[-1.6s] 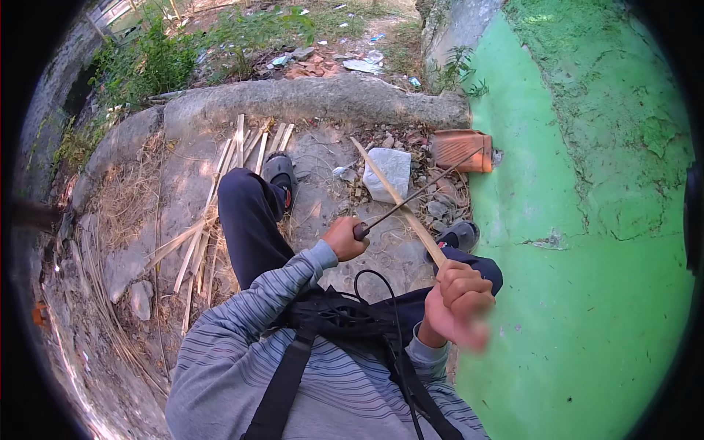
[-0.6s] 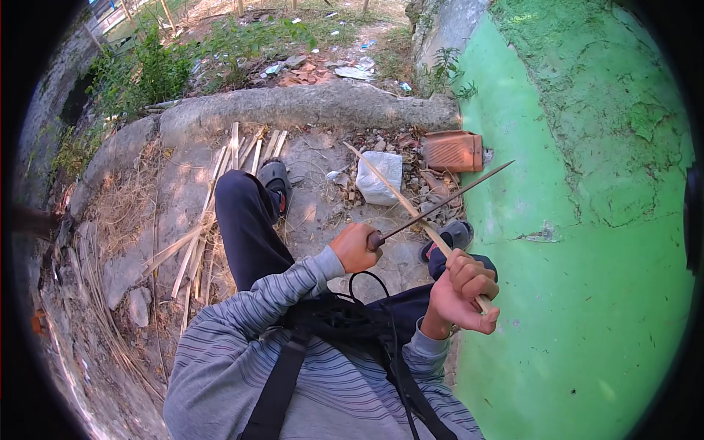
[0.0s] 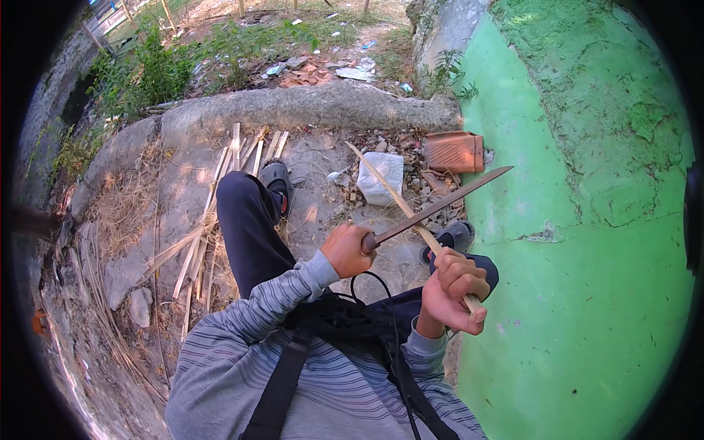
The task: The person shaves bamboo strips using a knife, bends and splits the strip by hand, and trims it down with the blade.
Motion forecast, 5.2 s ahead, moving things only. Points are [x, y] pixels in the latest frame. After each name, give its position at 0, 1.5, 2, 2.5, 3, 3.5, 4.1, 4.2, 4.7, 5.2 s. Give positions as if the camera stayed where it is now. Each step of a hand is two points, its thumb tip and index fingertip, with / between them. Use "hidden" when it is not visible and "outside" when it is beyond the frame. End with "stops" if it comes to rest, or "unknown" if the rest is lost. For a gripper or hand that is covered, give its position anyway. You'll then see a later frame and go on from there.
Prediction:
long knife with dark handle: [432, 209] [424, 201] [409, 194] [401, 184] [423, 187] [389, 189] [402, 174] [401, 175] [400, 181] [375, 183]
long pale bamboo strip: [410, 213] [405, 208] [404, 217] [405, 215] [426, 215] [408, 222] [417, 211] stops
left hand: [368, 250]/[362, 249] [368, 248]/[361, 245] [357, 234]/[351, 232] [357, 222]/[350, 220] [378, 222]/[372, 219] [361, 222]/[355, 219] [365, 211]/[360, 209] [364, 211]/[361, 208] [363, 222]/[359, 218] [349, 216]/[344, 215]
right hand: [484, 310]/[459, 295] [482, 307]/[457, 291] [476, 321]/[449, 302] [480, 318]/[451, 300] [519, 307]/[489, 297] [479, 332]/[455, 313] [500, 321]/[468, 305] [510, 308]/[480, 298] [499, 323]/[468, 306] [513, 320]/[480, 306]

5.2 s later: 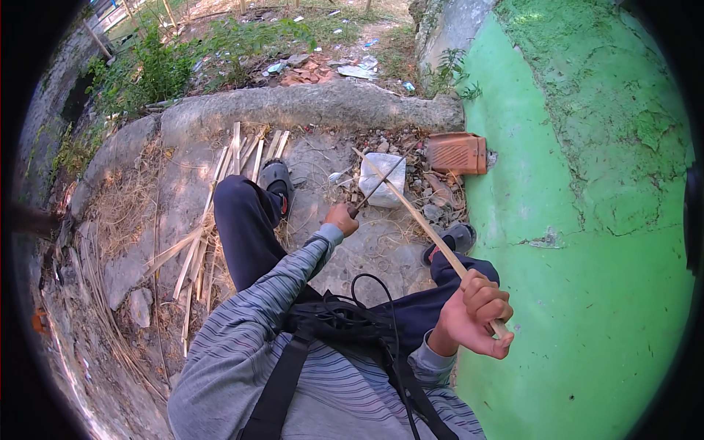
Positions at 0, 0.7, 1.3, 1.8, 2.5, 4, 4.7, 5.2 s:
long knife with dark handle: [377, 186] [373, 192] [369, 206] [369, 210] [364, 185] [360, 184] [368, 189] [371, 196]
long pale bamboo strip: [425, 224] [449, 253] [482, 288] [487, 306] [507, 252] [449, 213] [488, 297] [514, 273]
left hand: [351, 219]/[346, 217] [345, 224]/[342, 219] [340, 233]/[336, 228] [341, 240]/[335, 231] [343, 223]/[341, 220] [341, 228]/[337, 227] stops
right hand: [514, 335]/[483, 318] [558, 364]/[529, 354] [601, 410]/[583, 410] [605, 437]/[587, 435] [599, 427]/[583, 420] [551, 305]/[523, 291] unknown

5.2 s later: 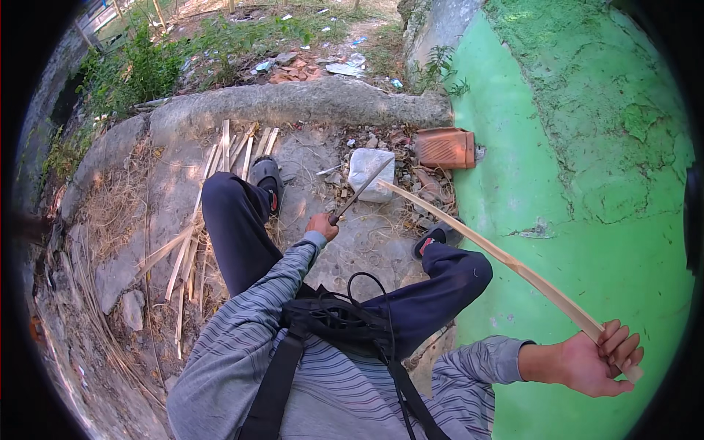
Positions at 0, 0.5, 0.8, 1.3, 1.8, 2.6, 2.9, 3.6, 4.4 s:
long knife with dark handle: [360, 190] [388, 197] [380, 198] [367, 200] [368, 203] [408, 198] [383, 202] [389, 200] [371, 201]
long pale bamboo strip: [506, 258] [509, 241] [507, 235] [509, 213] [505, 215] [501, 219] [497, 223] [503, 223] [493, 234]
left hand: [333, 226]/[330, 224] [374, 230]/[363, 231] [362, 232]/[354, 232] [348, 226]/[339, 224] [345, 225]/[342, 224] [368, 229]/[365, 228] [358, 230]/[354, 229] [365, 227]/[361, 225] [352, 224]/[348, 222]
right hand: [633, 374]/[621, 363] [660, 333]/[643, 319] [670, 306]/[653, 296] [683, 270]/[671, 265] [683, 279]/[669, 269] unknown

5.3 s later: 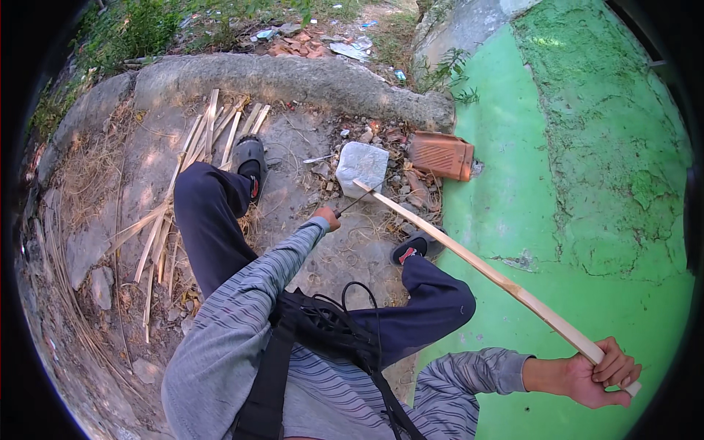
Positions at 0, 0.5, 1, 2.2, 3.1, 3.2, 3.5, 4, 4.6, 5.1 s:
long knife with dark handle: [357, 199] [360, 196] [365, 193] [357, 194] [358, 189] [358, 189] [375, 191] [355, 186] [359, 196] [344, 199]
long pale bamboo strip: [495, 277] [494, 279] [495, 278] [490, 277] [484, 279] [483, 280] [488, 281] [492, 293] hidden hidden
left hand: [336, 223]/[329, 218] [336, 221]/[331, 215] [335, 218]/[330, 211] [326, 220]/[321, 213] [326, 213]/[318, 206] [328, 213]/[321, 206] [337, 213]/[332, 208] [325, 212]/[318, 204] [326, 219]/[322, 209] [316, 221]/[309, 211]
right hand: [627, 403]/[620, 382] [627, 403]/[618, 384] [625, 406]/[618, 385] [621, 408]/[615, 389] [617, 413]/[608, 399] stops

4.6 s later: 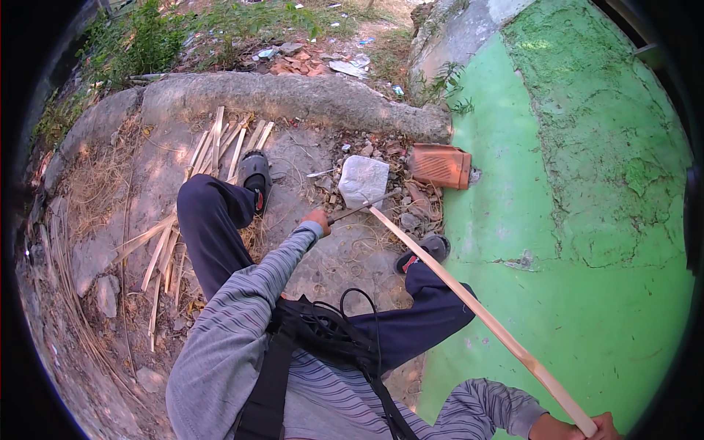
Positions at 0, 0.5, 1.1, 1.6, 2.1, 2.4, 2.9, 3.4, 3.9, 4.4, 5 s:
long knife with dark handle: [360, 207] [345, 211] [344, 179] [348, 187] [354, 199] [335, 184] [310, 175] [318, 174] [330, 179] [356, 186] [429, 224]
long pale bamboo strip: hidden hidden [506, 295] [520, 284] [512, 282] [509, 270] [475, 206] [456, 180] [446, 183] [429, 212] [411, 222]
left hand: [328, 230]/[324, 221] [319, 233]/[313, 224] [320, 214]/[314, 211] [326, 227]/[318, 224] [325, 236]/[319, 233] [313, 228]/[306, 226] [301, 221]/[295, 221] [303, 222]/[297, 222] [310, 226]/[305, 225] [323, 233]/[316, 230] [370, 256]/[362, 247]

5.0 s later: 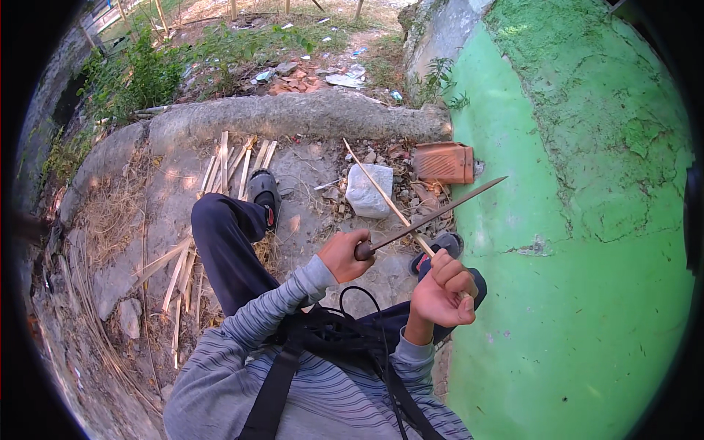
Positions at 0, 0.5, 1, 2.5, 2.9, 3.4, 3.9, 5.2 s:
long knife with dark handle: [426, 219] [436, 226] [441, 231] [355, 201] [382, 208] [398, 219] [387, 206] [421, 226]
long pale bamboo strip: [400, 216] [403, 220] [404, 225] [402, 219] [401, 218] [404, 217] [402, 219] [417, 223]
left hand: [371, 256]/[363, 248] [378, 266]/[374, 257] [378, 265]/[375, 256] [347, 249]/[331, 250] [357, 256]/[335, 255] [361, 264]/[345, 261] [355, 252]/[347, 249] [365, 266]/[360, 261]

